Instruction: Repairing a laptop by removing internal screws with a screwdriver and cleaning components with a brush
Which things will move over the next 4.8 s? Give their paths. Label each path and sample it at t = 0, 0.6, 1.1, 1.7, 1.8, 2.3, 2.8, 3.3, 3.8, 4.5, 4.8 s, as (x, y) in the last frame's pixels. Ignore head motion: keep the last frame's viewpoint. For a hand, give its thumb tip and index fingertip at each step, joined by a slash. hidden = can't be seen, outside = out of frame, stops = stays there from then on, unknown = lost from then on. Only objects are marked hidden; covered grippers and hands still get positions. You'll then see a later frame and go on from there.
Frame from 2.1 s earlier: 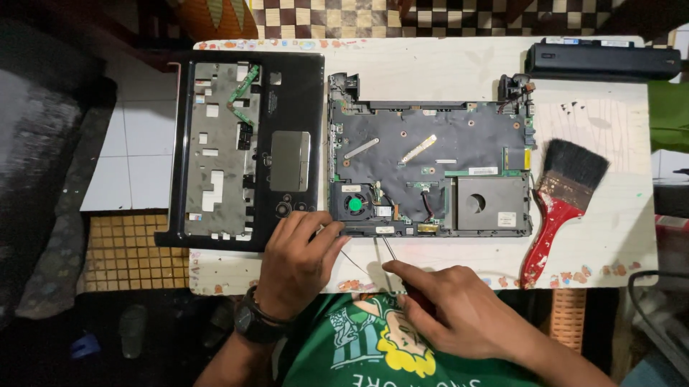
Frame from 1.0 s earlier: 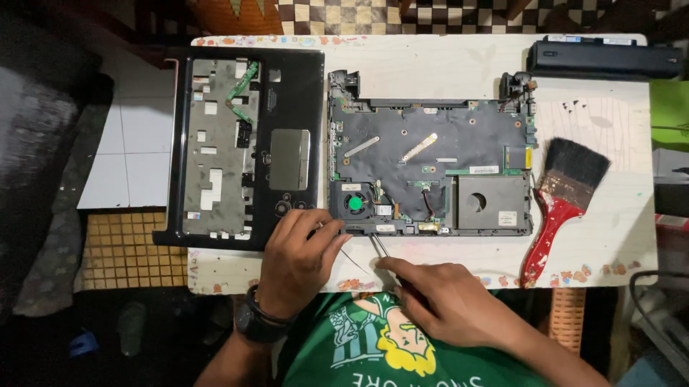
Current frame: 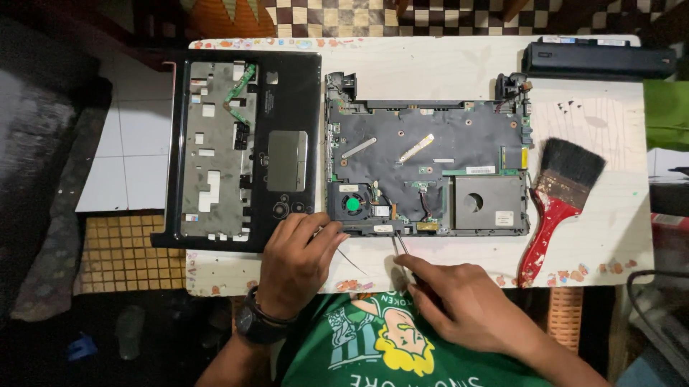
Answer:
red and black screwdriver: (415, 270) (423, 270) (431, 267) (432, 268) (433, 268) (452, 273) (448, 269) (443, 268) stops
left hand: (344, 233)/(338, 225) (344, 238)/(337, 224) (344, 237)/(338, 226) (343, 234)/(337, 228) (343, 235)/(337, 228) (344, 235)/(338, 228) (344, 235)/(338, 229) (345, 236)/(337, 227) (346, 237)/(339, 228) (365, 237)/(357, 218) (365, 235)/(358, 219)
right hand: (412, 291)/(395, 257) (417, 288)/(401, 263) (430, 286)/(411, 265) (435, 291)/(416, 280) (438, 291)/(417, 281) (453, 294)/(437, 289) (444, 288)/(430, 278) (442, 292)/(428, 272) stops

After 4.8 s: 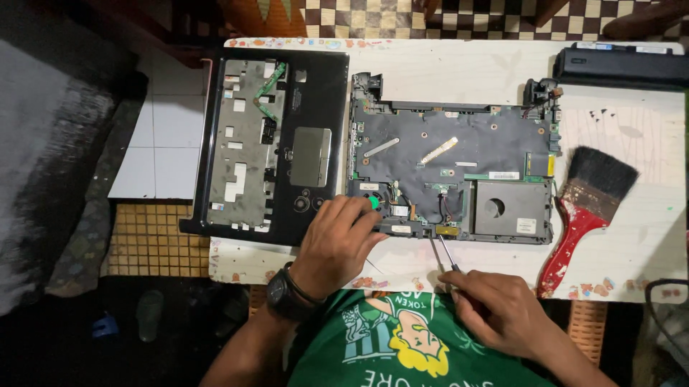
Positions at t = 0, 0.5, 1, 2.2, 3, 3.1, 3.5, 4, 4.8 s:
red and black screwdriver: (456, 270) (460, 270) (466, 271) (640, 228) (655, 229) stops
red-handled paintbrush: (584, 212) (584, 212) (584, 212) (584, 212) (584, 212) (584, 212) (589, 214) (567, 216) (493, 223)
black laptop speaker bar with wire: (403, 229) (411, 237) (416, 237) (387, 214) (392, 216) (394, 216) (407, 209) (412, 200) (415, 188)
left hand: (384, 234)/(379, 217) (392, 249)/(385, 231) (399, 248)/(387, 231) (369, 223)/(365, 204) (375, 223)/(374, 203) (377, 222)/(374, 202) (388, 222)/(382, 204) (395, 223)/(379, 191) (396, 219)/(397, 195)
right hand: (457, 298)/(443, 276) (461, 299)/(446, 277) (463, 300)/(450, 278) (604, 243)/(618, 236) (605, 231)/(625, 226) (590, 234)/(596, 243) (562, 237)/(585, 222) (555, 257)/(590, 220) (512, 270)/(519, 225)

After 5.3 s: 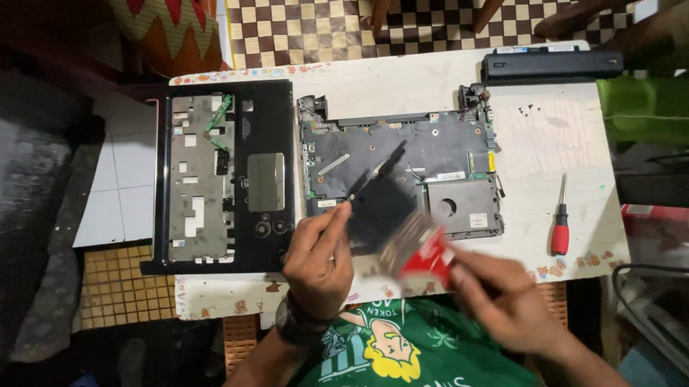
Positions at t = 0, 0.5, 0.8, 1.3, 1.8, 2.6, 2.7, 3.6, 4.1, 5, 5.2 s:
red-handled paintbrush: (421, 252) (423, 245) (449, 207) (493, 175) (415, 245) (413, 236) (439, 209) (447, 198) (411, 228) (447, 199) (428, 198)
black laptop speaker bar with wire: (368, 183) (366, 184) (357, 186) (354, 189) (359, 195) (362, 198) (365, 206) (356, 196) (352, 194) (351, 190) (356, 193)
left hand: (339, 222)/(346, 207) (328, 230)/(344, 209) (334, 222)/(335, 205) (330, 225)/(331, 206) (345, 227)/(343, 203) (353, 224)/(349, 199) (354, 225)/(350, 200) (340, 218)/(341, 196) (337, 216)/(339, 196) (335, 217)/(336, 195) (341, 217)/(341, 196)
right hand: (458, 279)/(444, 244) (464, 266)/(447, 238) (484, 235)/(475, 204) (518, 209)/(520, 177) (458, 273)/(441, 238) (456, 269)/(441, 238) (472, 245)/(466, 214) (478, 235)/(474, 208) (447, 264)/(442, 233) (472, 241)/(476, 216) (461, 239)/(458, 211)

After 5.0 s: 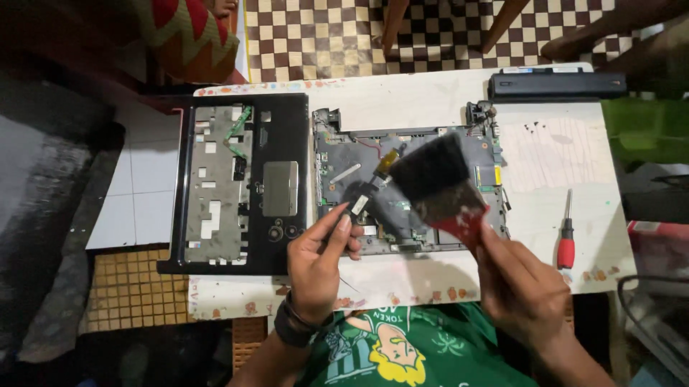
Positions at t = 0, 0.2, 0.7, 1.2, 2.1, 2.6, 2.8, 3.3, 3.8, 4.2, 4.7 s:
red-handled paintbrush: (454, 209) (436, 207) (431, 217) (445, 216) (421, 223) (414, 252) (439, 218) (410, 236) (434, 210) (409, 228) (429, 229)
black laptop speaker bar with wire: (363, 198) (367, 201) (364, 197) (358, 195) (353, 180) (334, 198) (311, 200) (309, 215) (312, 216) (313, 222) (326, 238)
left hand: (347, 223)/(348, 203) (353, 224)/(353, 203) (347, 217)/(348, 197) (341, 216)/(347, 198) (353, 223)/(361, 196) (333, 216)/(366, 203) (327, 202)/(341, 193) (328, 200)/(329, 191) (329, 203)/(328, 193) (338, 207)/(335, 195) (351, 218)/(347, 201)
right hand: (478, 250)/(482, 226) (468, 249)/(465, 221) (462, 253)/(453, 229) (472, 257)/(468, 239) (444, 268)/(442, 222) (448, 289)/(433, 239) (462, 261)/(467, 214) (434, 271)/(435, 238) (453, 259)/(461, 223) (436, 270)/(439, 226) (454, 274)/(462, 225)

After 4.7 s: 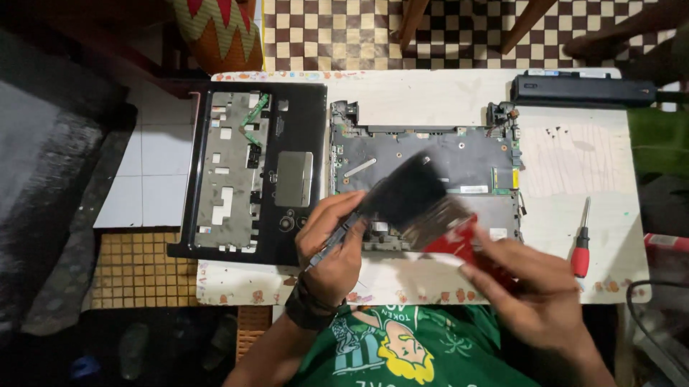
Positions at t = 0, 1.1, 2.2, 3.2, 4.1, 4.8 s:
red-handled paintbrush: (444, 229) (427, 242) (409, 257) (494, 189) (439, 239) (472, 203)
black laptop speaker bar with wire: (339, 232) (340, 237) (341, 237) (351, 224) (362, 205) (357, 219)
left hand: (365, 214)/(362, 196) (349, 236)/(366, 201) (361, 223)/(360, 198) (366, 215)/(361, 195) (366, 223)/(343, 238) (346, 199)/(363, 244)
right hand: (467, 276)/(478, 227) (458, 286)/(455, 239) (444, 304)/(433, 254) (508, 239)/(532, 188) (485, 277)/(470, 249) (499, 249)/(497, 219)

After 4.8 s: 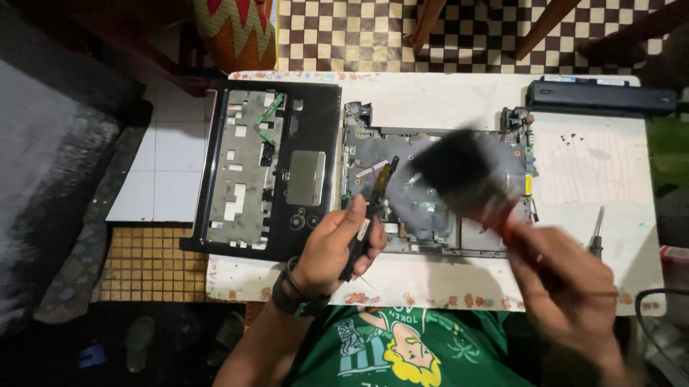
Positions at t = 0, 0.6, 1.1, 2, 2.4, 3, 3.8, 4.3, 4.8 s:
red-handled paintbrush: (487, 206) (450, 230) (457, 224) (494, 224) (486, 244) (465, 239) (447, 257) (464, 243) (487, 238)
black laptop speaker bar with wire: (369, 218) (374, 219) (374, 215) (366, 197) (373, 204) (364, 200) (363, 193) (350, 191) (349, 185)
left hand: (359, 197)/(375, 243) (367, 198)/(379, 243) (366, 194)/(377, 240) (362, 200)/(363, 186) (369, 209)/(370, 197) (356, 196)/(367, 198) (357, 194)/(362, 187) (336, 187)/(337, 176) (330, 182)/(334, 171)
right hand: (512, 254)/(512, 224) (499, 271)/(479, 238) (503, 261)/(487, 228) (541, 282)/(521, 283) (553, 301)/(548, 268) (531, 305)/(514, 263) (515, 306)/(506, 277) (510, 281)/(509, 260) (553, 283)/(553, 268)

